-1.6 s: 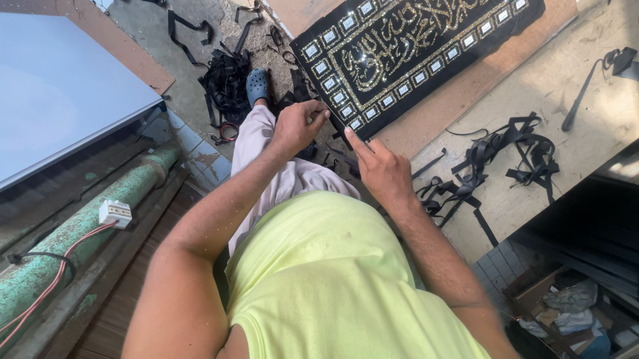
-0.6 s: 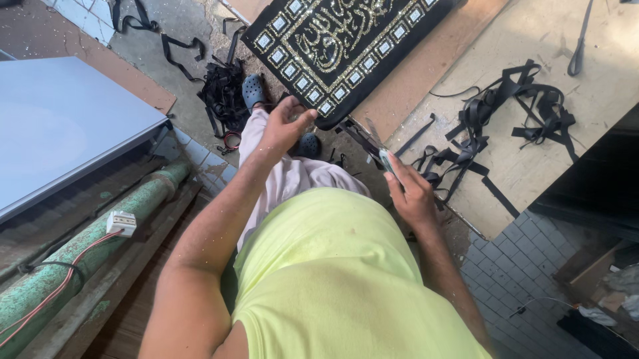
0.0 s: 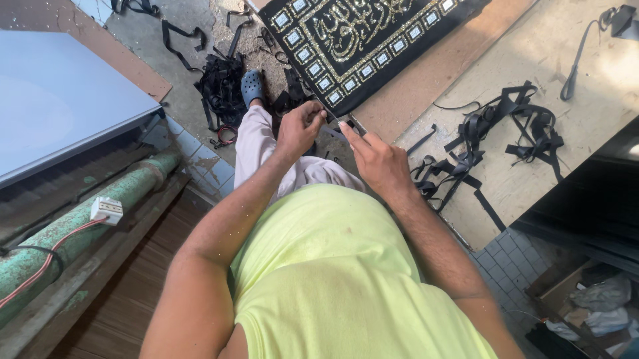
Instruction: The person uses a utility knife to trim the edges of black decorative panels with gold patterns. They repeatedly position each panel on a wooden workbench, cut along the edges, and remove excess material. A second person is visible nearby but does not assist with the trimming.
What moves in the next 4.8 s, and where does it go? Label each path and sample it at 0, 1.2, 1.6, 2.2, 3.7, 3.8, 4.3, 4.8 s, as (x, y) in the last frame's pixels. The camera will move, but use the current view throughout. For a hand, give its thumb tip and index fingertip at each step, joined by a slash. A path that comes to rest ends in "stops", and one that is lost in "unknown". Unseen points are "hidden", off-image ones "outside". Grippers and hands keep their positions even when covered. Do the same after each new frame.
teal utility knife: (344, 125) (394, 156) (374, 121) (285, 76) (362, 169) (359, 161) (413, 213) (422, 209)
black panel with gold calligraphy: (377, 8) (371, 9) (362, 44) (335, 55) (360, 53) (360, 53) (360, 53) (366, 33)
long black fabric strip: hidden hidden hidden hidden (273, 108) (268, 102) (125, 80) (163, 96)
left hand: (324, 114)/(321, 109) (343, 115)/(340, 113) (241, 75)/(242, 76) (228, 40)/(231, 44) (169, 35)/(172, 41) (161, 38)/(164, 41) (172, 73)/(150, 41) (346, 130)/(341, 123)
right hand: (354, 148)/(343, 124) (384, 167)/(401, 151) (367, 133)/(378, 121) (291, 91)/(289, 63) (371, 184)/(359, 162) (372, 175)/(359, 154) (417, 225)/(413, 205) (420, 218)/(427, 199)

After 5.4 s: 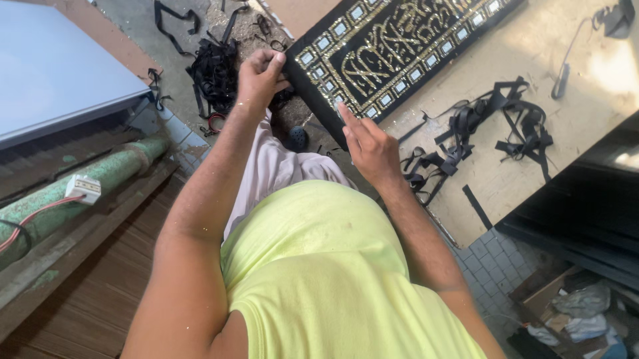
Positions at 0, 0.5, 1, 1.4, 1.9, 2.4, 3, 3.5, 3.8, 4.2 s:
teal utility knife: (342, 110) (297, 76) (292, 75) (402, 195) (380, 127) (363, 120) (344, 113) (412, 195) (432, 170) (498, 121)
black panel with gold calligraphy: (404, 45) (395, 40) (384, 43) (405, 30) (405, 30) (405, 30) (405, 30) (405, 30) (428, 25) (469, 56)
short black fabric strip: hidden (297, 90) (293, 92) (304, 101) (353, 120) (349, 121) (341, 116) hidden hidden hidden
left hand: (282, 56)/(284, 59) (282, 59)/(285, 62) (279, 62)/(276, 64) (259, 69)/(253, 64) (349, 113)/(346, 106) (343, 110)/(342, 105) (335, 109)/(334, 109) (330, 115)/(320, 92) (344, 92)/(340, 96) (371, 111)/(375, 102)
right hand: (346, 130)/(342, 104) (309, 99)/(293, 71) (310, 102)/(297, 78) (407, 205)/(405, 186) (381, 145)/(384, 121) (371, 140)/(362, 116) (356, 132)/(346, 112) (408, 200)/(418, 183) (418, 169)/(417, 167) (497, 111)/(475, 113)

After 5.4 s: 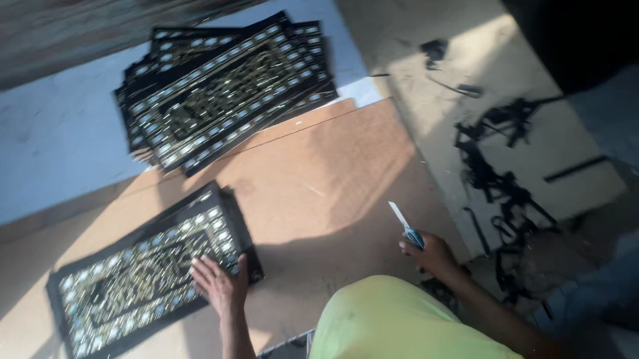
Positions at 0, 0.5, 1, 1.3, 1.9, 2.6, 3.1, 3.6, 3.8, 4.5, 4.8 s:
teal utility knife: (411, 234) (424, 271) (371, 277) (385, 265) (388, 263) (257, 353) outside (277, 343) (337, 322) (478, 281) (459, 281)
black panel with gold calligraphy: (152, 277) (257, 269) (351, 262) (323, 267) (306, 280) (304, 284) (310, 285) (310, 278) (315, 265) stops
long black fabric strip: hidden hidden hidden hidden hidden (268, 343) (277, 348) (274, 347) (302, 340) outside hidden
right hand: (400, 245)/(404, 237) (419, 280)/(423, 270) (380, 284)/(368, 269) (395, 264)/(380, 255) (385, 268)/(378, 256) (272, 357)/(247, 349) outside (294, 341)/(279, 339) (346, 326)/(328, 323) (498, 285)/(472, 280) (466, 287)/(447, 275)

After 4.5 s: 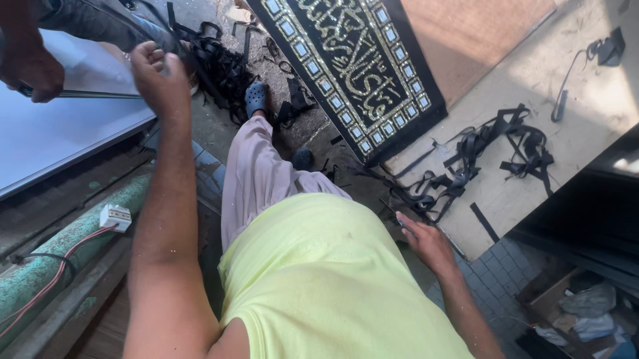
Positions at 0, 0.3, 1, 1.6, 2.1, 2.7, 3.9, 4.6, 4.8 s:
teal utility knife: (398, 216) (403, 206) (363, 133) (292, 75) (275, 60) (409, 202) (341, 41) (291, 9) (285, 4)
black panel with gold calligraphy: (344, 50) (344, 50) (391, 40) (387, 33) (373, 28) (422, 33) (381, 56) stops
short black fabric strip: hidden hidden hidden (298, 101) (289, 100) (259, 62) hidden hidden hidden
left hand: (170, 55)/(154, 45) (343, 110)/(336, 108) (283, 70)/(283, 73) (281, 66)/(281, 68) (270, 61)/(265, 62) (265, 64)/(252, 55) (281, 4)/(282, 9) (279, 1)/(280, 6) outside/(276, 2)
right hand: (403, 232)/(397, 212) (399, 213)/(404, 196) (360, 144)/(365, 118) (301, 97)/(290, 68) (287, 80)/(277, 56) (410, 211)/(405, 190) (341, 57)/(345, 21) (303, 30)/(290, 2) (300, 26)/(288, 0)

